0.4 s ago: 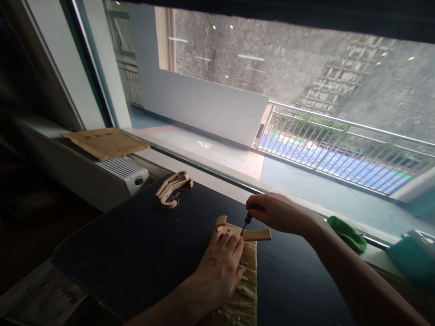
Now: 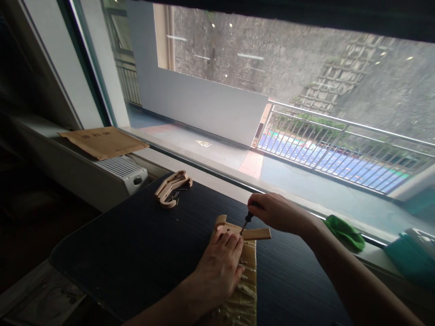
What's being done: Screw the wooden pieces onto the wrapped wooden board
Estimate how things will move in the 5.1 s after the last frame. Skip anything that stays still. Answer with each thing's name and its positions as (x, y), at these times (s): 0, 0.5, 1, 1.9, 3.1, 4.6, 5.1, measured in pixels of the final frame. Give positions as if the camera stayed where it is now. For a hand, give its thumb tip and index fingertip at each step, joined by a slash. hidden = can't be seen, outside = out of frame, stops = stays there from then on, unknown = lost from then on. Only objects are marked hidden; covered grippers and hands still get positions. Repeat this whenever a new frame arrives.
left hand: (248, 267)/(246, 240) (247, 268)/(247, 243) (241, 265)/(247, 243) (231, 234)/(234, 211) stops

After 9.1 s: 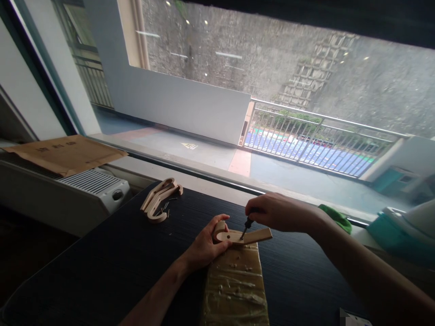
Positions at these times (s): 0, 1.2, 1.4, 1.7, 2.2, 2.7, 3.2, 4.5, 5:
left hand: (230, 243)/(230, 219) (226, 244)/(233, 227) (235, 246)/(237, 235) (234, 246)/(233, 244) (235, 244)/(231, 246) stops
right hand: (250, 216)/(248, 221) (248, 214)/(241, 207) (244, 213)/(238, 210) (248, 216)/(240, 209) (251, 213)/(242, 206) (250, 213)/(244, 208) (249, 211)/(246, 212) stops

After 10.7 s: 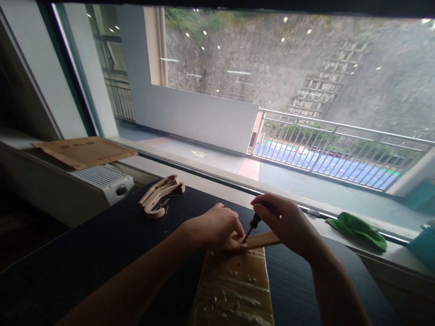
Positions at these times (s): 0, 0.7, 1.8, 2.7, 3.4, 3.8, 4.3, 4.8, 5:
right hand: (254, 208)/(251, 207) (253, 206)/(253, 209) (257, 209)/(257, 214) (255, 212)/(252, 218) (252, 211)/(251, 218) (259, 214)/(255, 219) (253, 217)/(252, 220) (252, 216)/(252, 223) (252, 213)/(254, 220)

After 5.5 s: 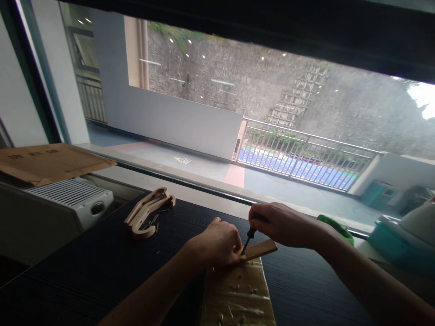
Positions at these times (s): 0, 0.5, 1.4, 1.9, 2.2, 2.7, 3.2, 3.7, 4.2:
black-handled screwdriver: (251, 233) (251, 235) (252, 234) (251, 233) (252, 228) (258, 230) (260, 230) (257, 233) (255, 232)
left hand: (237, 256)/(229, 261) (237, 256)/(229, 261) (236, 256)/(229, 260) (236, 256)/(229, 260) (235, 253)/(231, 260) (240, 250)/(236, 261) stops
right hand: (251, 223)/(253, 229) (253, 225)/(252, 231) (254, 227)/(252, 233) (250, 224)/(252, 225) (250, 222)/(253, 223) (257, 222)/(260, 224) (262, 222)/(268, 227) (258, 226)/(263, 233) (257, 226)/(260, 231)

